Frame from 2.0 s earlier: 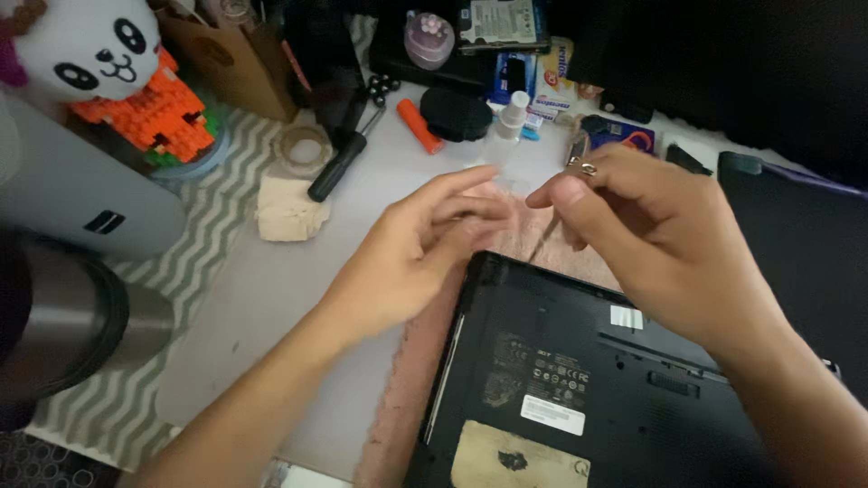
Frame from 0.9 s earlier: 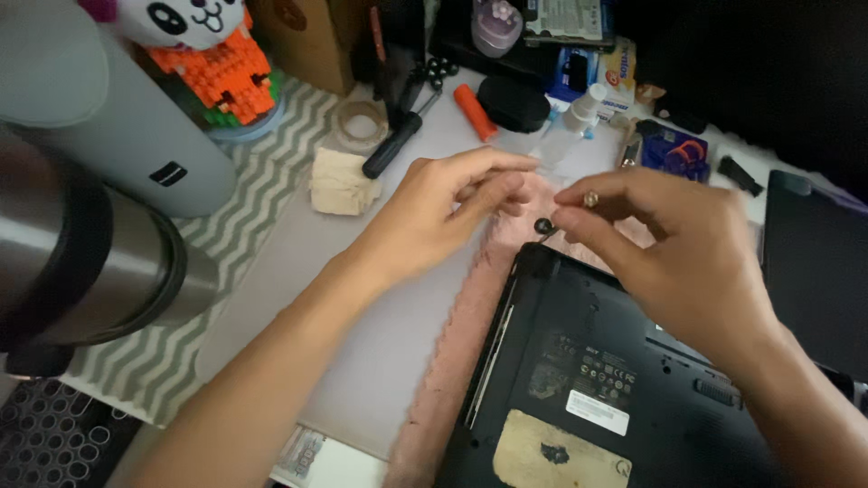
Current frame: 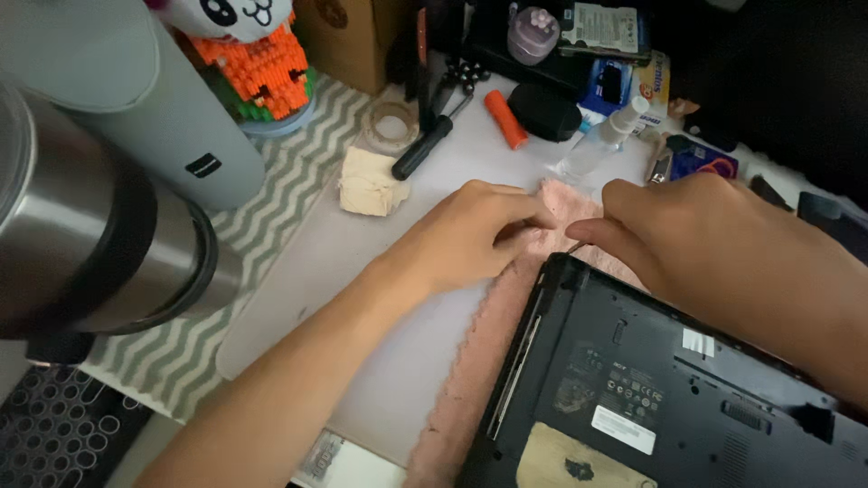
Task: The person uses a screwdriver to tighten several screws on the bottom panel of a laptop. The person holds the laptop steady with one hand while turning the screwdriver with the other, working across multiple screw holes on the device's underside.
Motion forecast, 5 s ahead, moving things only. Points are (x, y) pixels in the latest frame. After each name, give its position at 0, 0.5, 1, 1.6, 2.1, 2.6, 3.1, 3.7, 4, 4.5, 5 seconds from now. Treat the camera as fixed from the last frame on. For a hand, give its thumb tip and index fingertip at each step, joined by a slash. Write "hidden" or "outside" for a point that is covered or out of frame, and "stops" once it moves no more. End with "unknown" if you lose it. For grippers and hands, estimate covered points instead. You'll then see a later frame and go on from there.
small metal precision screwdriver: (583, 244) (583, 248) (591, 239) (601, 233) (601, 243) (611, 246) (614, 257) (631, 240) (631, 240) (628, 241) (617, 252)
left hand: (531, 241)/(551, 234) (536, 239)/(562, 233) (541, 247)/(562, 244) (545, 251)/(554, 248) (521, 227)/(563, 228) (519, 240)/(569, 249) (541, 250)/(570, 258) (536, 251)/(574, 261) (548, 254)/(575, 260) stops
right hand: (588, 249)/(648, 242) (599, 265)/(639, 263) (599, 250)/(583, 227) (609, 235)/(596, 222) (602, 236)/(598, 205) (614, 227)/(625, 199) (609, 234)/(630, 218) (619, 235)/(655, 178) (653, 232)/(640, 188) (650, 234)/(637, 193) (616, 242)/(625, 200)

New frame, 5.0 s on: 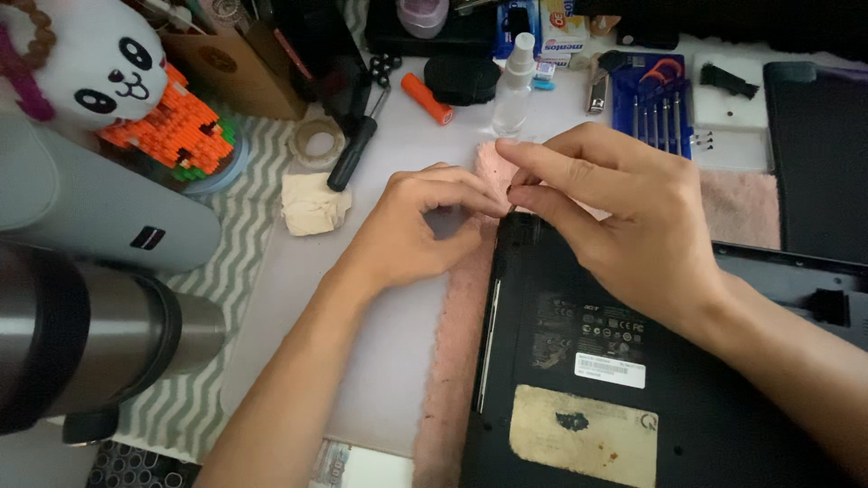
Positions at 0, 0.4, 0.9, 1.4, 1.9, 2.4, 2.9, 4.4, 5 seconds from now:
small metal precision screwdriver: (521, 198) (520, 197) (520, 199) (529, 184) (536, 179) (545, 208) hidden (543, 207) (540, 213)
left hand: (481, 219)/(507, 217) (479, 219)/(507, 216) (481, 217)/(507, 217) (483, 220)/(505, 217) (505, 229)/(513, 210) (483, 188)/(485, 189) (479, 182)/(484, 183) (509, 283)/(468, 287) (512, 276)/(481, 278)
right hand: (519, 188)/(507, 145) (523, 185)/(512, 140) (514, 189)/(499, 147) (536, 174)/(510, 133) (554, 162)/(537, 113) (556, 184)/(529, 152) (522, 222)/(501, 180) (529, 222)/(512, 179) (535, 199)/(518, 156)

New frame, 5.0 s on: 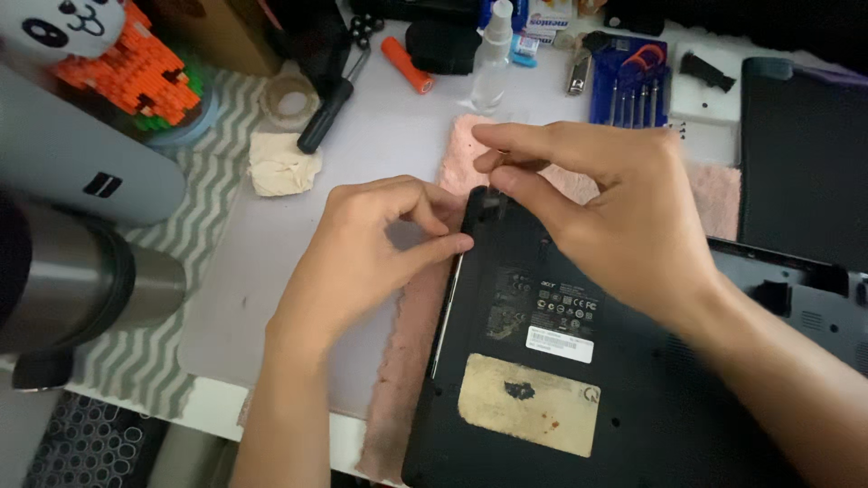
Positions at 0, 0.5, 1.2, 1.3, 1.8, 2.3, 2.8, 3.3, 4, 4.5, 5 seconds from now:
small metal precision screwdriver: (495, 183) (499, 183) (493, 188) (497, 182) (498, 178) (456, 265) (436, 396) (421, 415) (439, 422) (454, 426) (435, 439)
left hand: (469, 247)/(437, 247) (476, 241)/(460, 240) (462, 223)/(473, 212) (459, 219)/(472, 208) (477, 236)/(477, 212) (425, 200)/(440, 187) (359, 154)/(376, 171) (353, 155)/(375, 155) (372, 162)/(386, 188) (378, 291)/(382, 279) (413, 431)/(404, 427)
right hand: (491, 169)/(476, 123) (502, 170)/(483, 120) (502, 171)/(472, 137) (509, 166)/(479, 132) (517, 158)/(488, 121) (470, 234)/(463, 186) (439, 410)/(435, 377) (427, 421)/(421, 396) (434, 437)/(412, 444) (410, 482)/(374, 450) (420, 470)/(375, 395)

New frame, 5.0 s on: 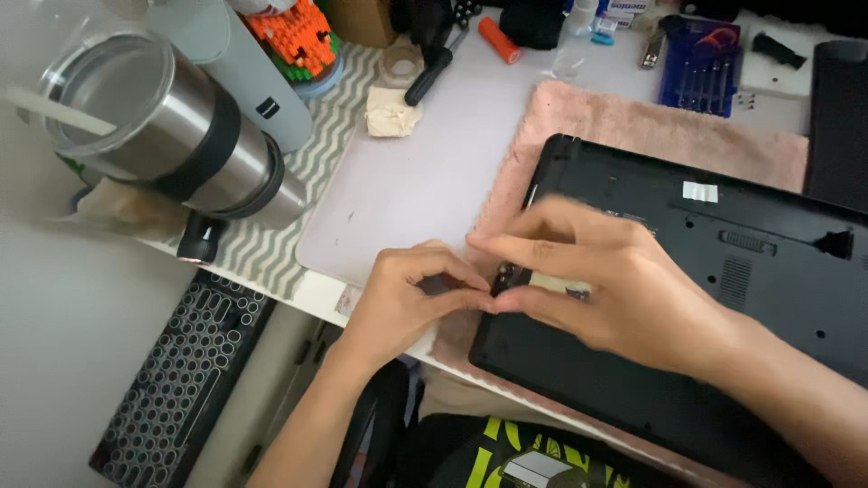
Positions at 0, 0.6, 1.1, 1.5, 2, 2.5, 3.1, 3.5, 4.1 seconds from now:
small metal precision screwdriver: (522, 279) (515, 275) (498, 273) (511, 273) (510, 267) (517, 261) (520, 260) (540, 249) (525, 247)
tiny black screws: hidden hidden hidden hidden (453, 254) (448, 263) (442, 274) (438, 282) (449, 296)
left hand: (494, 299)/(487, 297) (482, 289)/(491, 271) (473, 282)/(481, 263) (469, 268)/(479, 254) (442, 218)/(470, 215) (436, 242)/(460, 200) (441, 265)/(464, 198) (446, 244)/(486, 213) (484, 284)/(518, 205)
right hand: (506, 306)/(479, 239) (510, 287)/(486, 248) (497, 287)/(484, 258) (500, 278)/(482, 254) (515, 262)/(477, 226) (508, 269)/(497, 239) (510, 271)/(496, 219) (536, 250)/(530, 217) (532, 245)/(542, 212)

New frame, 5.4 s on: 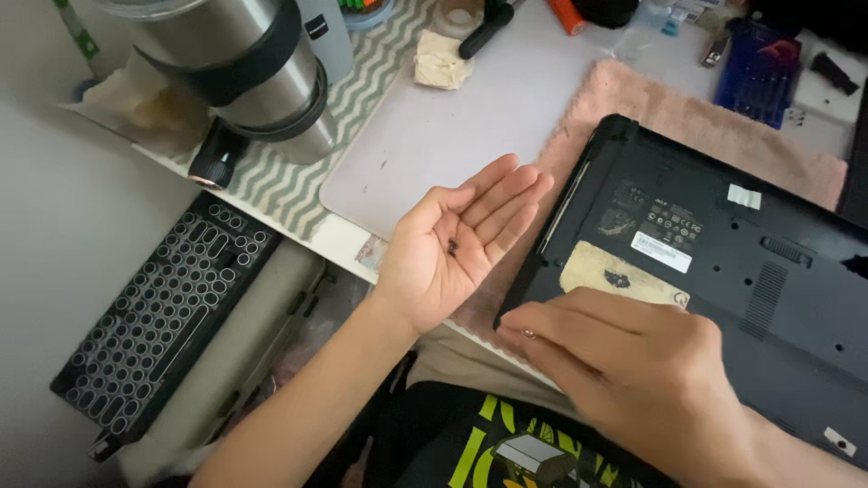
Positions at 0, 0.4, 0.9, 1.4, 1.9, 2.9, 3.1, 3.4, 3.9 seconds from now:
small metal precision screwdriver: (526, 332) hidden hidden hidden (551, 323) (555, 301) (543, 306) stops
tiny black screws: (452, 247) (456, 252) (455, 256) (461, 262) (466, 266) (470, 273) stops
left hand: (473, 194)/(514, 163) (482, 199)/(527, 173) (482, 205)/(530, 185) (490, 214)/(538, 197) (497, 218)/(549, 202) (505, 227)/(560, 213) stops
right hand: (506, 331)/(512, 327) (531, 337)/(490, 316) (512, 320)/(496, 289) (532, 314)/(485, 275) (521, 343)/(504, 294) (553, 310)/(525, 286) (538, 310)/(510, 284) (519, 326)/(504, 304) (555, 300)/(511, 278)

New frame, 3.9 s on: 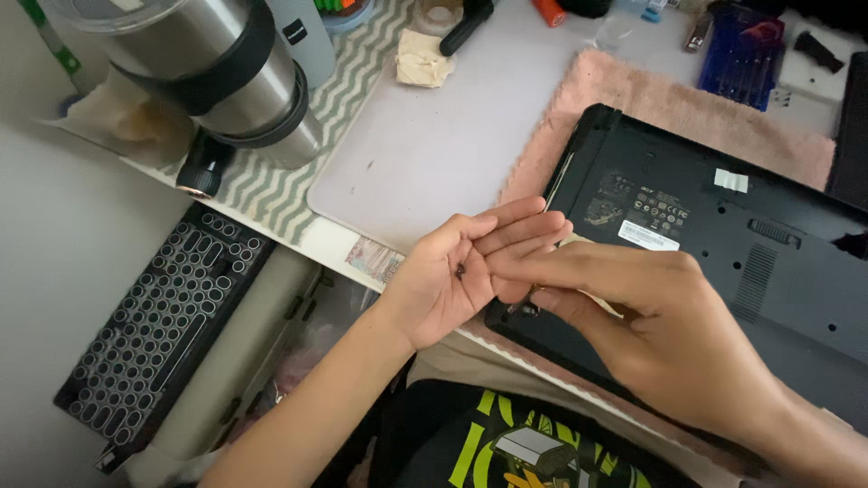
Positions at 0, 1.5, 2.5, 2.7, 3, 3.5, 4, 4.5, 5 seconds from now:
small metal precision screwdriver: (528, 301) (543, 300) (537, 317) (536, 321) (535, 325) (530, 307) (542, 312) (553, 308) (554, 313)
right hand: (537, 294)/(493, 275) (525, 308)/(558, 312) (567, 322)/(568, 328) (589, 321)/(535, 299) (563, 314)/(595, 357) (609, 282)/(591, 296) (551, 313)/(511, 301) (554, 306)/(515, 287) (523, 324)/(538, 318)

